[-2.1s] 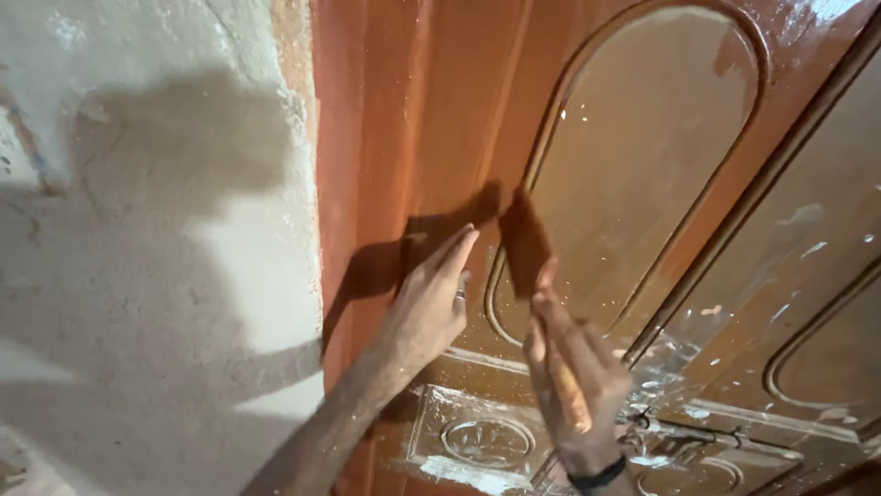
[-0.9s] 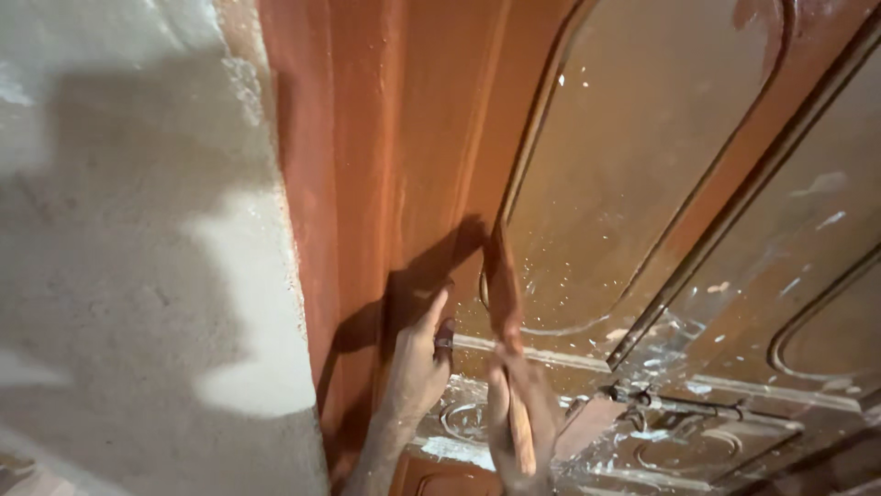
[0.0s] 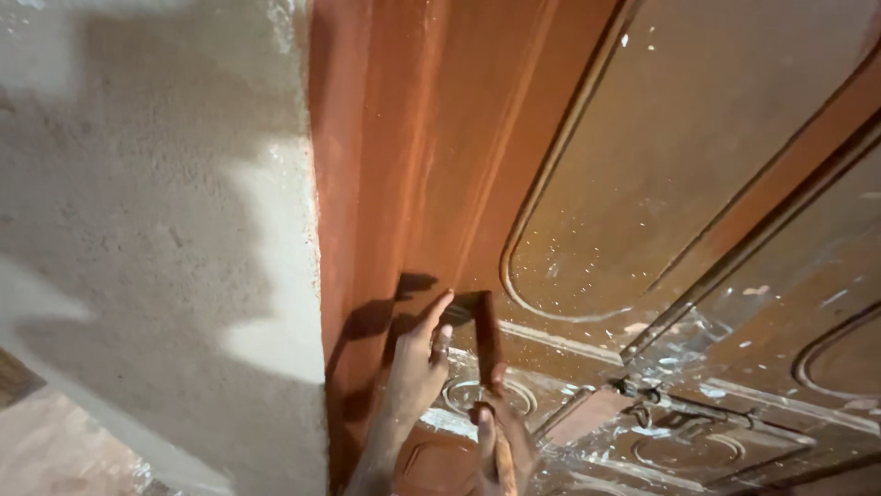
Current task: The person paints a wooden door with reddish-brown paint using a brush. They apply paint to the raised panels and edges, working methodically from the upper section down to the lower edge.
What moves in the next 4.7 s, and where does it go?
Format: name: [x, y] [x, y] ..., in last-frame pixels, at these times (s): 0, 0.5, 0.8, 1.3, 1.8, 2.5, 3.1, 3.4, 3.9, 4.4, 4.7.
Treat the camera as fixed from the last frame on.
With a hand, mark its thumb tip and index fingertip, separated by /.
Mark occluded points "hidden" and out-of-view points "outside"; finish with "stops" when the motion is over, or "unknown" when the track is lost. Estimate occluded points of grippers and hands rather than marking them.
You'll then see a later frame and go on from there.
paintbrush with wooden handle: [493, 384] [467, 378] [461, 367] [459, 378] [475, 393] [482, 402] [480, 390] [530, 411] [523, 413] [546, 416] [501, 400]
left hand: [450, 327]/[449, 290] [435, 339]/[439, 295] [432, 336]/[435, 294] [430, 342]/[428, 303] [426, 373]/[435, 314] [435, 353]/[434, 306] [433, 360]/[433, 300] [451, 339]/[449, 300] [447, 347]/[446, 307] [458, 342]/[452, 307] [459, 364]/[450, 314]
right hand: [489, 410]/[489, 391] [462, 411]/[464, 393] [458, 403]/[460, 384] [460, 411]/[468, 389] [466, 423]/[479, 399] [475, 442]/[487, 411] [464, 430]/[475, 407] [505, 432]/[513, 410] [501, 433]/[507, 411] [521, 433]/[525, 414] [488, 428]/[494, 411]

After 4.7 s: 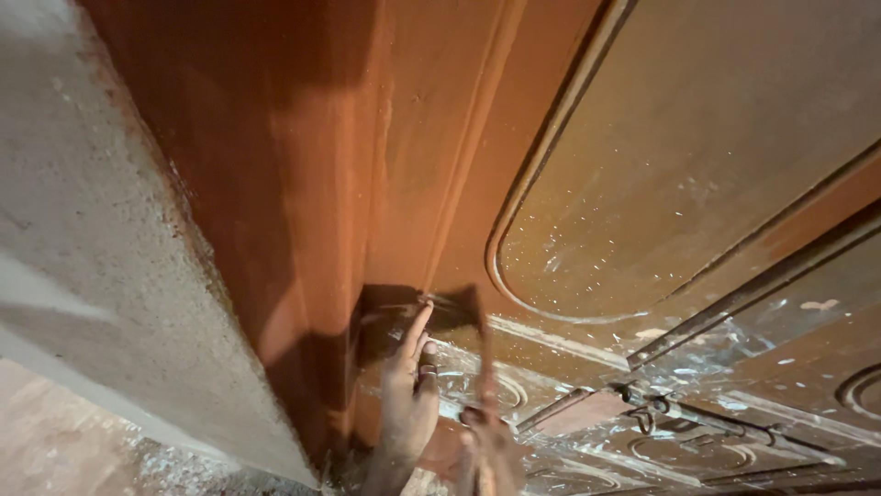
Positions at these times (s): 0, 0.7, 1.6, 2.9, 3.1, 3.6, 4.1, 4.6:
paintbrush with wooden handle: [487, 400] [530, 413] [551, 415] [633, 421] [651, 437] [626, 428] [617, 432] [638, 424]
left hand: [434, 365]/[427, 305] [416, 353]/[408, 318] [465, 374]/[451, 341] [524, 392]/[520, 347] [537, 395]/[532, 349] [561, 404]/[559, 352] [563, 418]/[561, 354] [576, 404]/[580, 356]
right hand: [470, 431]/[478, 410] [518, 451]/[531, 430] [559, 449]/[559, 421] [646, 476]/[652, 440] [662, 477]/[660, 441] [648, 480]/[644, 444] [639, 481]/[631, 443] [654, 475]/[644, 442]

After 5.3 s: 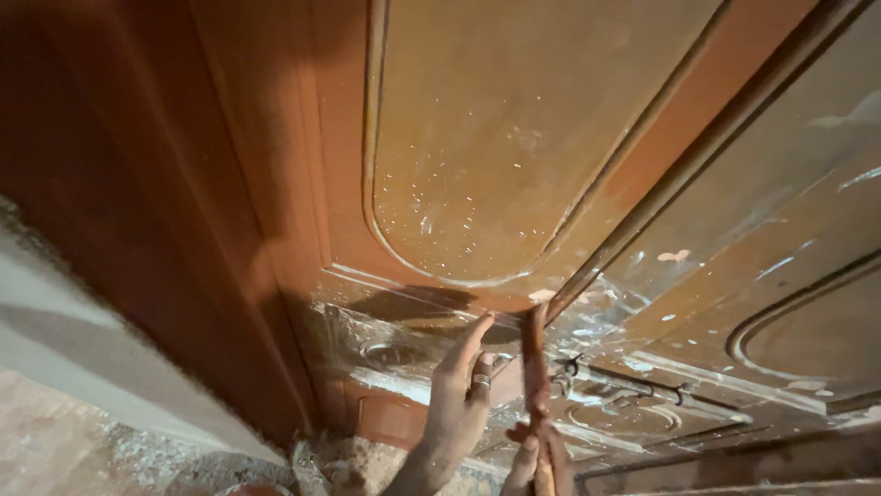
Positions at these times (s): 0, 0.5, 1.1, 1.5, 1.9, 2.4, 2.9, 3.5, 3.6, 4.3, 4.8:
paintbrush with wooden handle: [538, 405] [543, 392] [532, 394] [600, 366] [589, 383] [560, 395] [557, 378] [566, 372] [555, 392] [579, 385] [551, 369]
left hand: [488, 357]/[488, 317] [476, 361]/[480, 319] [477, 356]/[479, 314] [516, 345]/[514, 302] [518, 343]/[522, 298] [520, 336]/[525, 292] [529, 324]/[535, 279] [524, 309]/[529, 265] [523, 309]/[530, 263] [515, 314]/[519, 268] [503, 315]/[506, 272]
right hand: [540, 442]/[542, 419] [529, 442]/[534, 422] [531, 435]/[527, 411] [608, 429]/[597, 398] [598, 424]/[591, 400] [592, 412]/[585, 392] [569, 392]/[577, 375] [581, 393]/[581, 375] [564, 405]/[562, 389] [617, 438]/[599, 397] [570, 404]/[563, 375]

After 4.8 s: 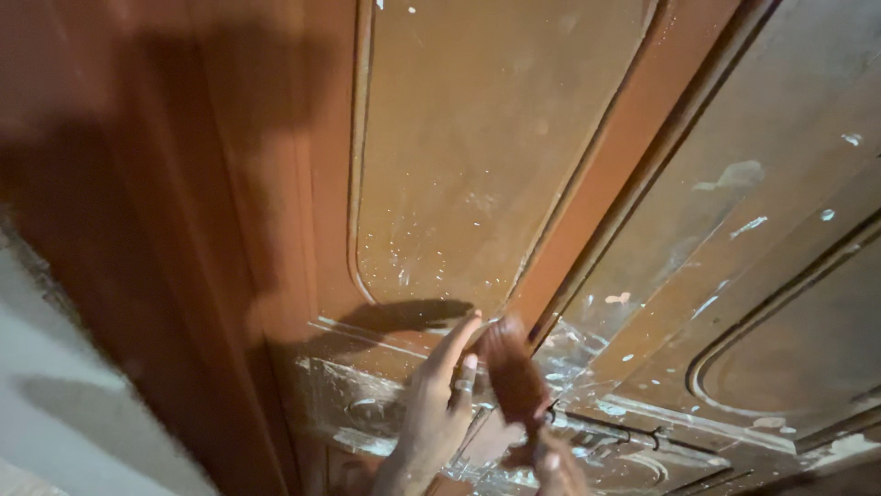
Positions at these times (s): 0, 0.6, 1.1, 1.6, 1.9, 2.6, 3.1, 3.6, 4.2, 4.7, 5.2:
paintbrush with wooden handle: [530, 416] [506, 428] [531, 426] [540, 418] [489, 446] [389, 418] [507, 446] [446, 415] [429, 420] [461, 443] [479, 444]
left hand: [472, 354]/[474, 315] [453, 369]/[452, 332] [452, 382]/[452, 346] [443, 384]/[439, 348] [426, 399]/[422, 346] [344, 363]/[346, 331] [349, 379]/[348, 340] [347, 381]/[341, 344] [335, 389]/[327, 354] [372, 392]/[370, 351] [381, 406]/[385, 358]
right hand: [549, 451]/[542, 421] [518, 466]/[510, 443] [539, 471]/[521, 453] [542, 479]/[543, 438] [506, 481]/[490, 444] [401, 468]/[400, 444] [491, 474]/[497, 450] [458, 455]/[460, 437] [438, 468]/[444, 440] [460, 480]/[464, 446] [478, 475]/[482, 441]

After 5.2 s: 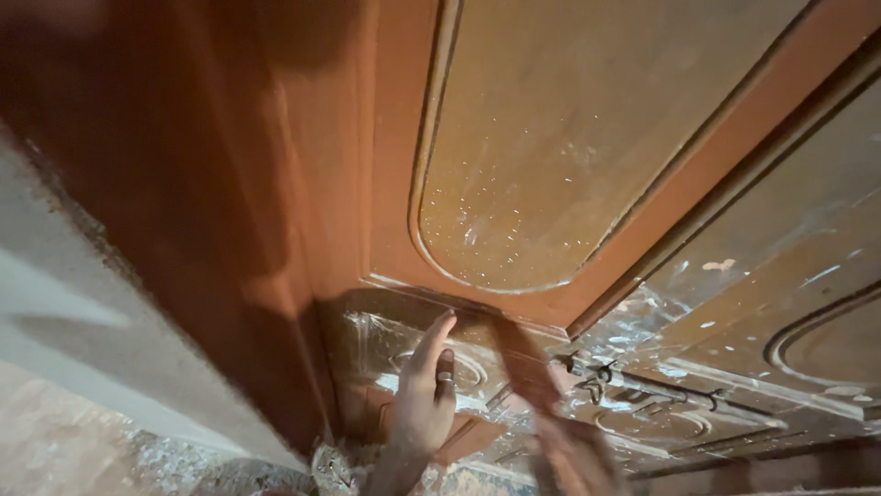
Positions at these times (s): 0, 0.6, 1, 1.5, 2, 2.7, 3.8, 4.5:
paintbrush with wooden handle: [544, 404] [522, 396] [586, 414] [604, 417] [586, 407] [522, 393] [550, 359] [535, 355]
left hand: [445, 364]/[449, 318] [438, 364]/[430, 324] [439, 367]/[432, 328] [452, 361]/[446, 319] [435, 358]/[430, 319] [414, 343]/[406, 307] [439, 346]/[436, 304] [439, 360]/[435, 308]
right hand: [542, 433]/[548, 401] [513, 439]/[528, 404] [570, 434]/[578, 408] [586, 427]/[592, 401] [574, 414]/[578, 388] [511, 412]/[509, 386] [549, 378]/[552, 353] [533, 385]/[535, 354]

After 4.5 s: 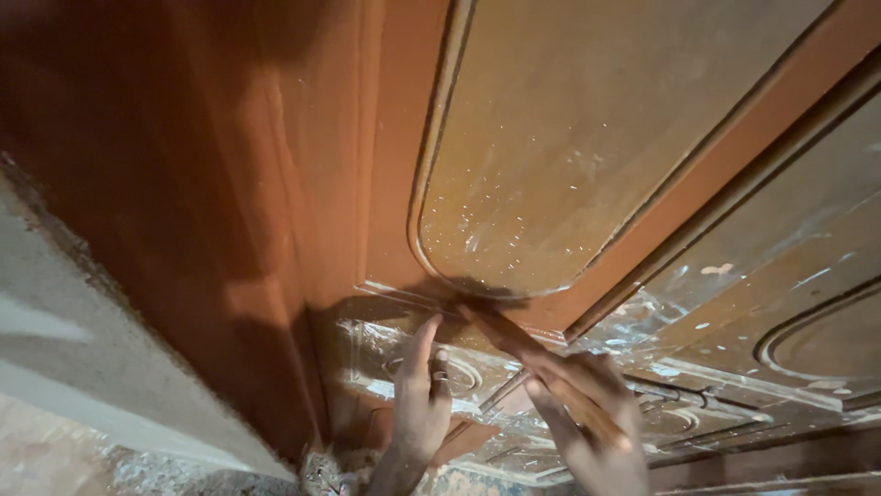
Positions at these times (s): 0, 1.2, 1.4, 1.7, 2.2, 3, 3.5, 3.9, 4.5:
paintbrush with wooden handle: [540, 361] [458, 356] [447, 352] [423, 345] [435, 347] [423, 353] [444, 365] [420, 368] [467, 389]
left hand: [439, 368]/[435, 316] [370, 345]/[360, 307] [360, 347]/[352, 304] [356, 348]/[341, 297] [350, 339]/[339, 293] [347, 334]/[329, 290] [336, 328]/[325, 293] [355, 341]/[340, 295] [383, 341]/[375, 305]
right hand: [538, 392]/[539, 361] [451, 365]/[447, 337] [445, 373]/[444, 339] [416, 372]/[420, 336] [426, 366]/[430, 333] [415, 371]/[417, 344] [434, 382]/[435, 356] [416, 397]/[415, 370] [456, 414]/[458, 389]

